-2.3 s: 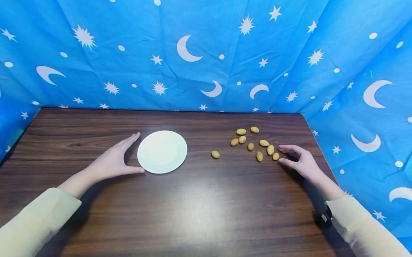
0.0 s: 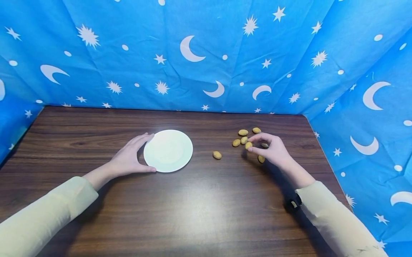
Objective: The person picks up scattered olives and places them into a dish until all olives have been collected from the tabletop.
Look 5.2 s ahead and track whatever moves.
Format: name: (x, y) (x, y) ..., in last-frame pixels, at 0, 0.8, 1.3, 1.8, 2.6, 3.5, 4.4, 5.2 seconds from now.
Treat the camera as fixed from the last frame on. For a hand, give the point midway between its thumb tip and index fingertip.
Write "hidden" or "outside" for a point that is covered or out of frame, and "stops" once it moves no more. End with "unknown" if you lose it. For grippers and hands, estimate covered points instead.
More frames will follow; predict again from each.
yellow-green olive: (248, 146) (204, 144) (176, 149) (170, 156) (168, 158) stops
yellow-green olive: (217, 155) (217, 155) (217, 155) (217, 155) (217, 155) (217, 155) (217, 154) (192, 147)
right hand: (239, 144) (195, 142) (168, 148) (162, 155) (170, 148) (204, 149) (207, 153) (182, 147)

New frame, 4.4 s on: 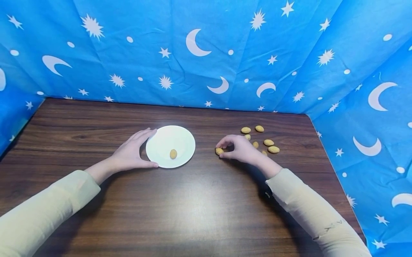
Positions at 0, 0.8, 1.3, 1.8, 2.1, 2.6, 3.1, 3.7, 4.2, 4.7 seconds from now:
yellow-green olive: (220, 151) (195, 144) (179, 151) stops
right hand: (210, 150) (185, 143) (170, 150) (169, 150) (178, 143) (206, 133) (226, 134) (229, 138) (228, 139) (223, 139)

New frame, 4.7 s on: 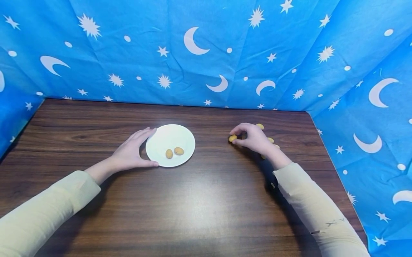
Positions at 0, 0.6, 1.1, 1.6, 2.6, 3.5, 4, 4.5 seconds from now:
yellow-green olive: (233, 138) (212, 136) (194, 138) (186, 144) (183, 148) stops
right hand: (222, 137) (201, 135) (184, 138) (176, 144) (179, 143) (220, 131) (234, 132) (236, 135)

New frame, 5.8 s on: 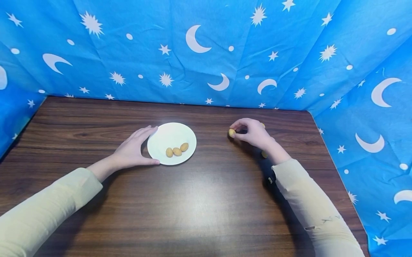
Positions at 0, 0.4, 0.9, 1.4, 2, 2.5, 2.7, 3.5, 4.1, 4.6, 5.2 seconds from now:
yellow-green olive: (232, 133) (215, 132) (196, 133) (188, 137) (187, 139) stops
right hand: (222, 131) (205, 131) (186, 132) (180, 136) (179, 138) (178, 137) (178, 136) (208, 123) (228, 124) (237, 126) (237, 127)

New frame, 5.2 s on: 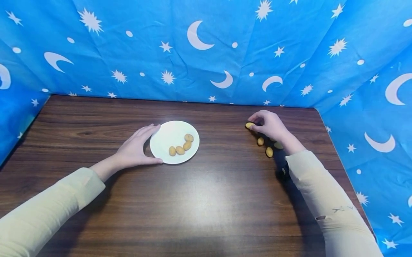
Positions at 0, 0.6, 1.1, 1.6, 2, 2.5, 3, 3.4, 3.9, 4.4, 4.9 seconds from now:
yellow-green olive: (250, 126) (249, 126) (240, 125) (219, 125) (201, 125) (185, 128) (178, 138) (178, 142) stops
right hand: (240, 124) (239, 125) (228, 124) (209, 124) (191, 125) (176, 128) (169, 137) (169, 140) (175, 133) (199, 125) (230, 118)

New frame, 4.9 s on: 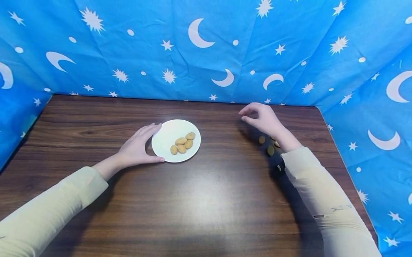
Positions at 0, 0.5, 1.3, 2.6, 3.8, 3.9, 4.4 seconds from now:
yellow-green olive: (266, 122) (266, 122) (265, 122) (249, 121) (192, 130) (188, 130) (175, 134)
right hand: (231, 117) (251, 116) (255, 120) (238, 121) (181, 129) (178, 130) (165, 134)

